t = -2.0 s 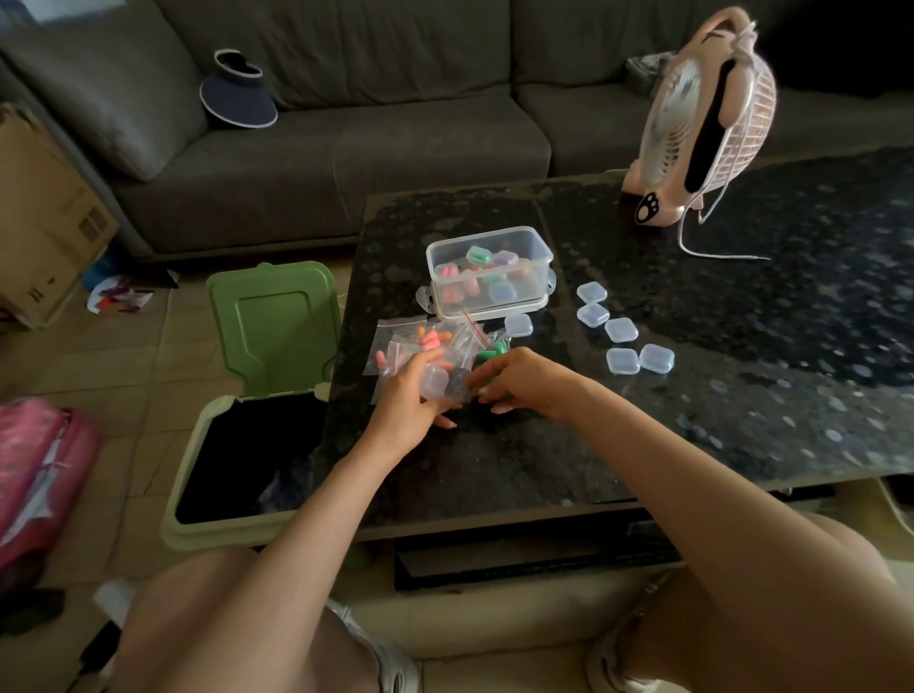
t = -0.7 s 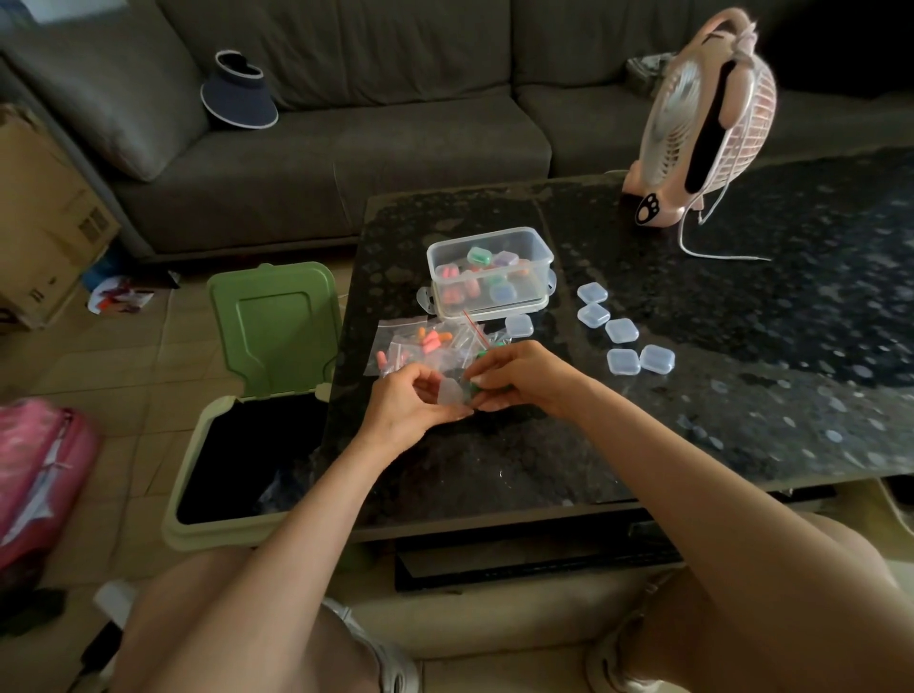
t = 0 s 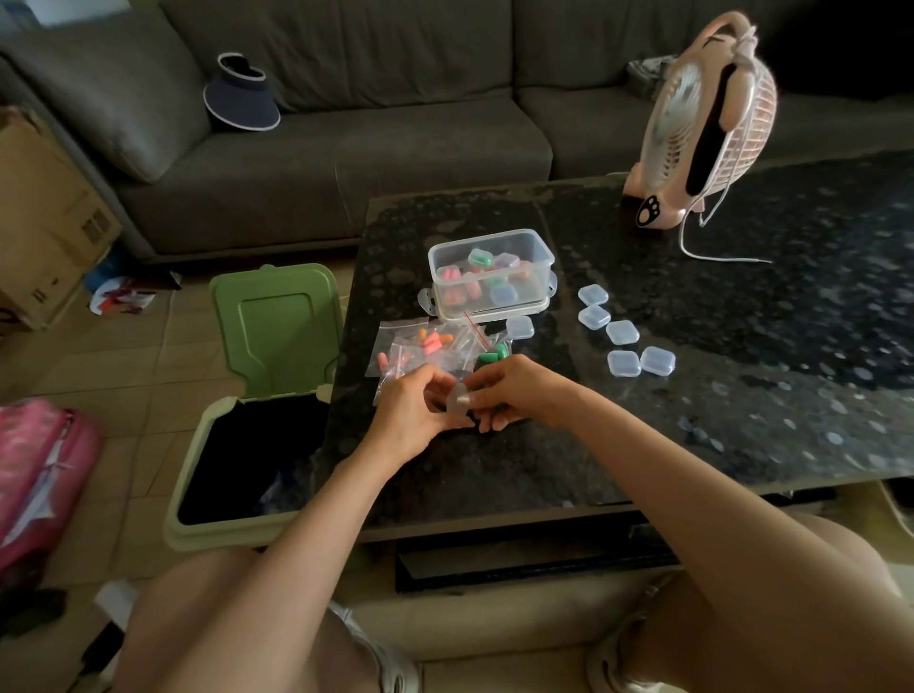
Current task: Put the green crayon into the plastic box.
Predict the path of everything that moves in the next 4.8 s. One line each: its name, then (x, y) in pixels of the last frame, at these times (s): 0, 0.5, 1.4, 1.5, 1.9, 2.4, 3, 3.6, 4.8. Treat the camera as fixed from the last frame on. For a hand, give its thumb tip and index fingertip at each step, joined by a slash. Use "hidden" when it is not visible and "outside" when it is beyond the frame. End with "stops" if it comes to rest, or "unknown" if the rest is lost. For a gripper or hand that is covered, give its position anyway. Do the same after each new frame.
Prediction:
left hand: (476, 426)/(458, 392) (487, 407)/(463, 370) (478, 417)/(453, 389) (477, 415)/(450, 388) (475, 423)/(448, 389) (472, 407)/(442, 386) (472, 414)/(457, 382) (474, 405)/(452, 378) (474, 411)/(456, 371)
right hand: (464, 405)/(457, 395) (469, 399)/(461, 381) (466, 405)/(461, 391) (464, 411)/(460, 396) (470, 406)/(468, 395) (473, 404)/(462, 383) (475, 393)/(469, 388) (473, 386)/(476, 380) (479, 378)/(461, 357)

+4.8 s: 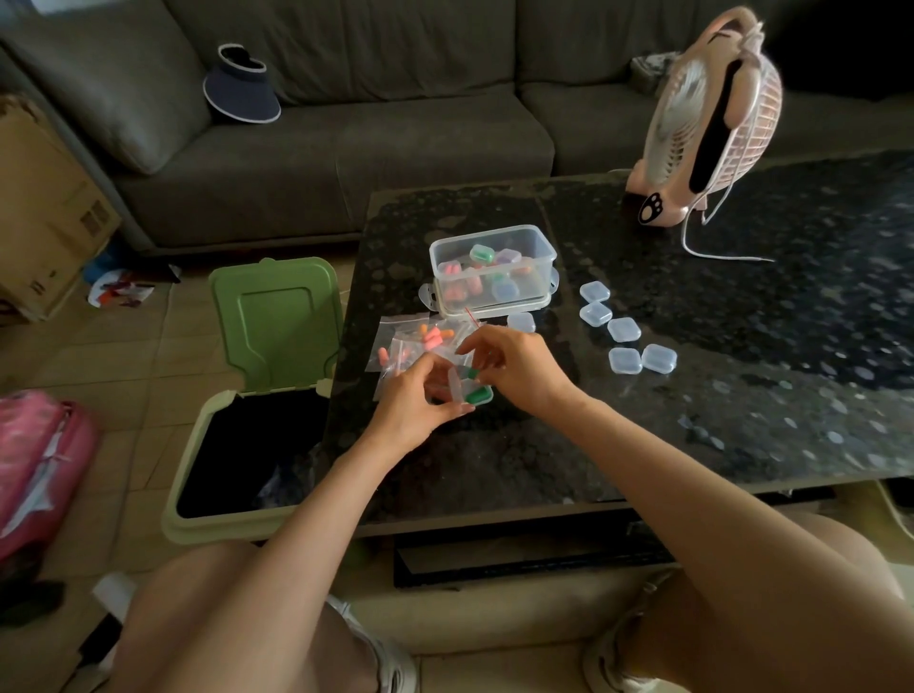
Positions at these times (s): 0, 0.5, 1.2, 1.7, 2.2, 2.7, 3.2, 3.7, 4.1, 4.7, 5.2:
small clear plastic box: (470, 387) (467, 383) (484, 369) (493, 223) (483, 256) stops
empty clear zip bag: hidden hidden (443, 377) (447, 373) (416, 340) (250, 330) hidden hidden hidden hidden hidden
clear zip bag for green crayons: (488, 336) (488, 336) (488, 336) (488, 336) (483, 338) (479, 346) (492, 336) (493, 351) (499, 388) (510, 408) (474, 414)
green crayon: hidden hidden hidden (494, 352) (492, 353) (488, 360) (521, 346) (513, 364) (505, 414) (499, 430) (461, 434)
green crayon: hidden hidden hidden (505, 348) (503, 353) (501, 357) (532, 341) (525, 359) (519, 406) (518, 441) (470, 447)
left hand: (475, 407)/(456, 366) (476, 404)/(462, 370) (410, 375)/(406, 365) (408, 371)/(400, 352) (396, 349)/(382, 330) (213, 338)/(189, 325) (234, 414)/(221, 415) (464, 345)/(467, 352) (491, 374)/(498, 385) (496, 367)/(505, 367) (501, 367)/(488, 369)
right hand: (480, 373)/(462, 353) (471, 358)/(473, 371) (477, 371)/(482, 361) (495, 220)/(502, 212) (510, 342)/(521, 345) (505, 359)/(516, 355) (530, 346)/(548, 347) (531, 369)/(540, 360) (511, 382)/(515, 351) (506, 364)/(515, 359) (492, 393)/(489, 368)

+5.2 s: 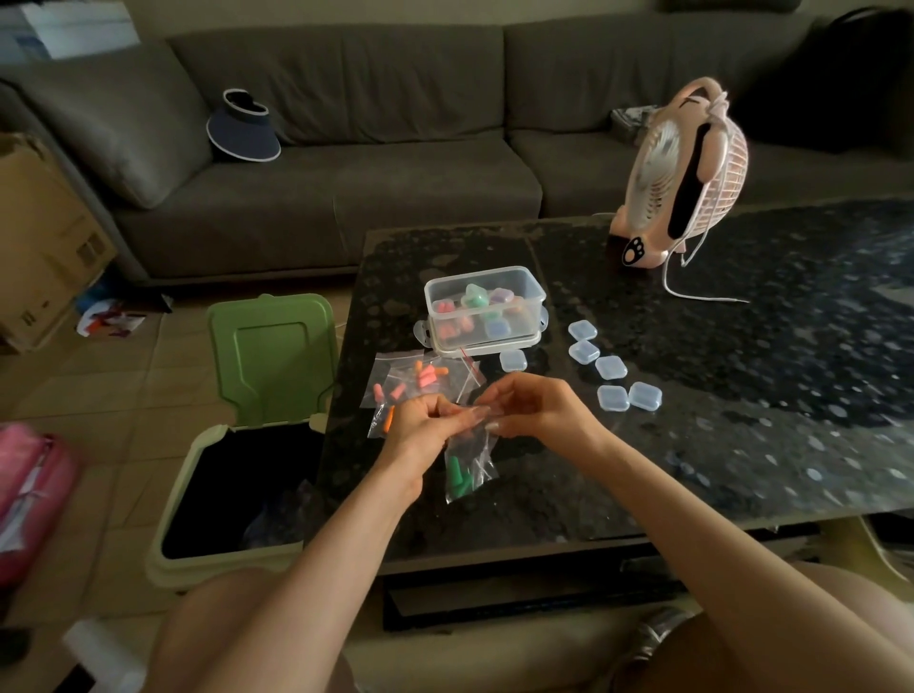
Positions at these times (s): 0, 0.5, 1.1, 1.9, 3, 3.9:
clear zip bag for green crayons: (470, 456) (487, 458) (497, 461) (489, 437) stops
green crayon: (456, 473) (474, 479) (489, 476) (486, 460) (499, 455) (467, 447)
green crayon: (464, 486) (482, 478) (497, 477) (496, 469) (509, 457) (474, 454)
left hand: (494, 406)/(482, 409) (503, 428)/(488, 414) (494, 439)/(493, 429) (474, 407)/(469, 412) (455, 418)/(462, 431) (454, 427)/(459, 444)
right hand: (486, 431)/(482, 407) (501, 436)/(500, 424) (519, 442)/(506, 435) (510, 456)/(505, 416) (531, 444)/(508, 429) (520, 426)/(531, 423)

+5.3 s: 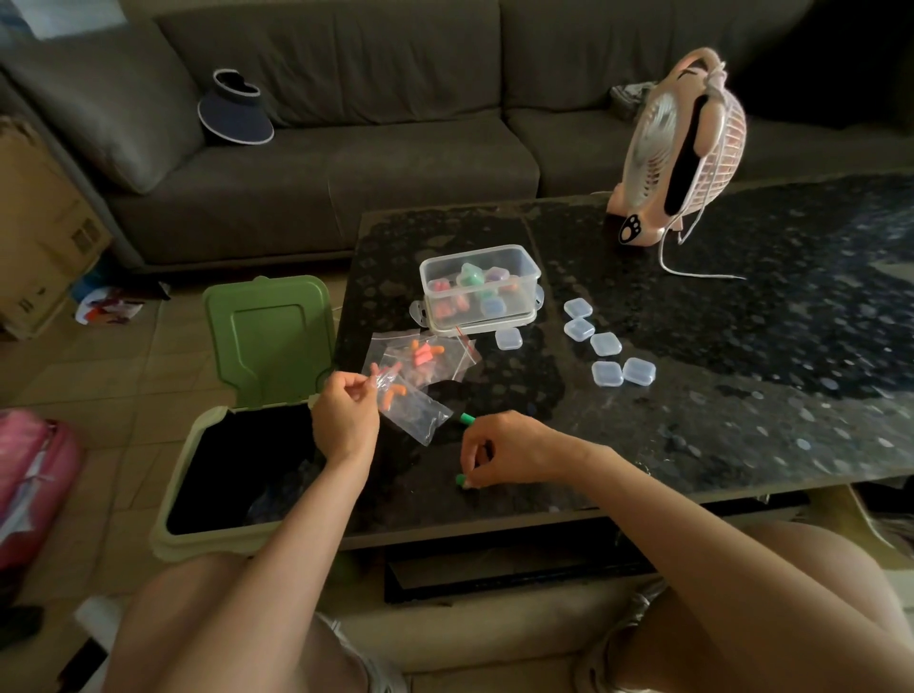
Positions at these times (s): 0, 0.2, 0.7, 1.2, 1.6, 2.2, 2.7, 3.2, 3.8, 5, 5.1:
small clear plastic box: (508, 339) (508, 339) (508, 339) (508, 339) (507, 339) (516, 369) (485, 378) (477, 379) stops
clear zip bag for green crayons: (416, 410) (416, 418) (431, 420) (382, 403) stops
green crayon: (467, 419) (469, 423) (475, 420) (485, 414) stops
green crayon: (461, 480) (468, 461) (484, 417) (493, 427) stops
left hand: (369, 373)/(367, 383) (373, 387)/(362, 389) (437, 407)/(436, 397) (499, 425)/(486, 392) (503, 426)/(494, 387) (506, 417)/(490, 370) (501, 390)/(490, 363) (486, 383)/(472, 364) (491, 394)/(470, 374) stops
right hand: (462, 479)/(467, 472) (470, 430)/(481, 422) (476, 424)/(474, 411) (503, 398)/(503, 387) (500, 331)/(527, 319) (518, 362)/(525, 353) (493, 384)/(492, 376) (468, 377)/(483, 375) (467, 374)/(475, 377) stops

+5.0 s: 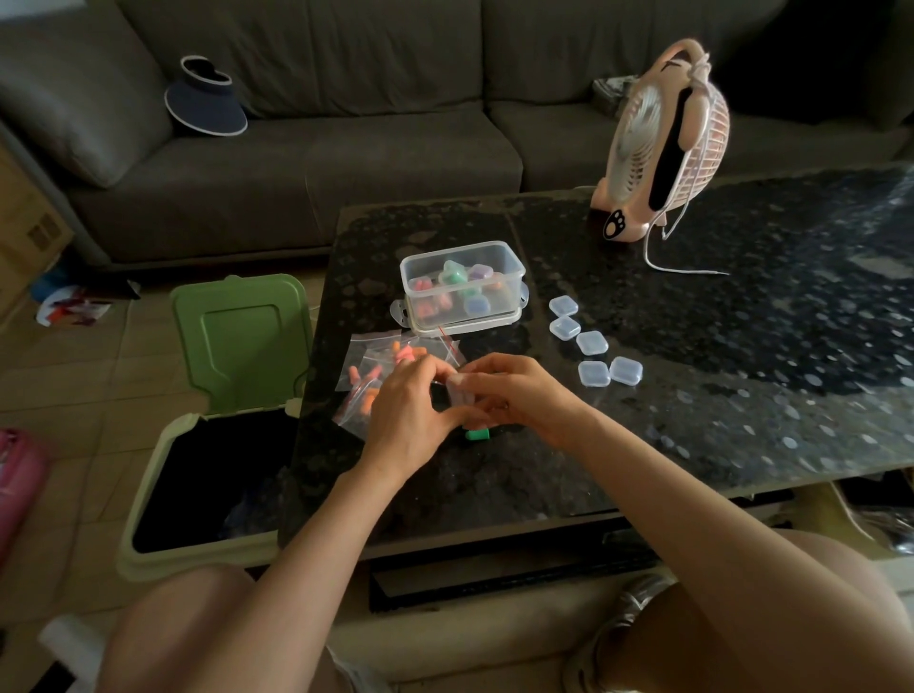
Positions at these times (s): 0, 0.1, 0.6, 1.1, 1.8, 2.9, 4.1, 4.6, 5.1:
small clear plastic box: (460, 389) (461, 389) (454, 382) (441, 391) (436, 387) (459, 391) (453, 386) (458, 383) (463, 377)
green crayon: (469, 419) (469, 419) (469, 419) (469, 419) (469, 427) (465, 388) (459, 386) (458, 379) hidden
green crayon: (477, 434) (477, 434) (477, 434) (473, 408) (447, 392) (471, 401) (458, 396) (459, 390) hidden
left hand: (476, 403)/(451, 376) (477, 400)/(456, 373) (461, 384)/(429, 361) (451, 393)/(421, 364) (453, 396)/(420, 372) (472, 406)/(448, 376) (476, 406)/(448, 368) (462, 400)/(455, 363) (467, 394)/(453, 365)
right hand: (452, 380)/(454, 382) (454, 383)/(454, 381) (484, 395)/(486, 390) (479, 417)/(486, 402) (468, 440)/(473, 415) (465, 393)/(472, 377) (462, 392)/(458, 376) (468, 366)/(458, 372) (463, 374)/(464, 367)

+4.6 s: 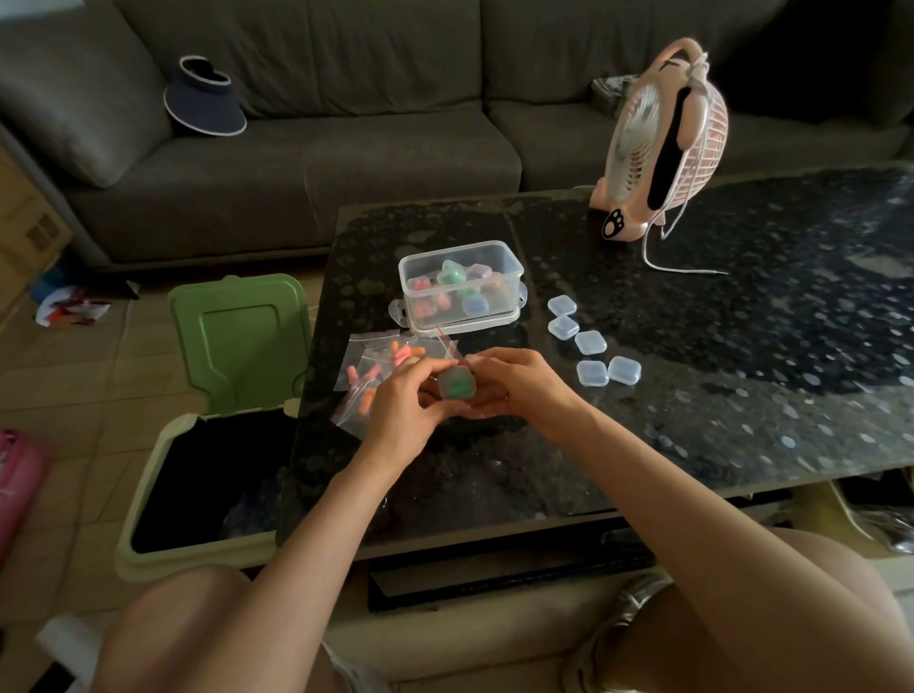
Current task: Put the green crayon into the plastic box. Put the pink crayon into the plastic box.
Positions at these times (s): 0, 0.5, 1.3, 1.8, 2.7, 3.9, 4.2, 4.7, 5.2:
small clear plastic box: (456, 383) (461, 377) (494, 293) stops
clear zip bag for green crayons: (351, 416) (351, 416) (394, 421) (301, 383) hidden hidden hidden hidden hidden
zip bag of pink crayons: (410, 353) (410, 353) (410, 353) (403, 357) (417, 384) (441, 426) (461, 426) (449, 434) (464, 422)
left hand: (460, 400)/(453, 363) (465, 393)/(451, 365) (369, 394)/(348, 398) (280, 379)/(265, 392) (332, 393)/(328, 386) (483, 398)/(448, 381) (464, 390)/(456, 374) (477, 400)/(464, 380) (468, 393)/(463, 381)
right hand: (466, 366)/(456, 372) (461, 374)/(463, 367) (489, 304)/(487, 297) (455, 376)/(450, 369) (460, 369)/(459, 365) (472, 410)/(472, 385) (485, 392)/(483, 381) (478, 405)/(473, 399) (498, 410)/(464, 391)

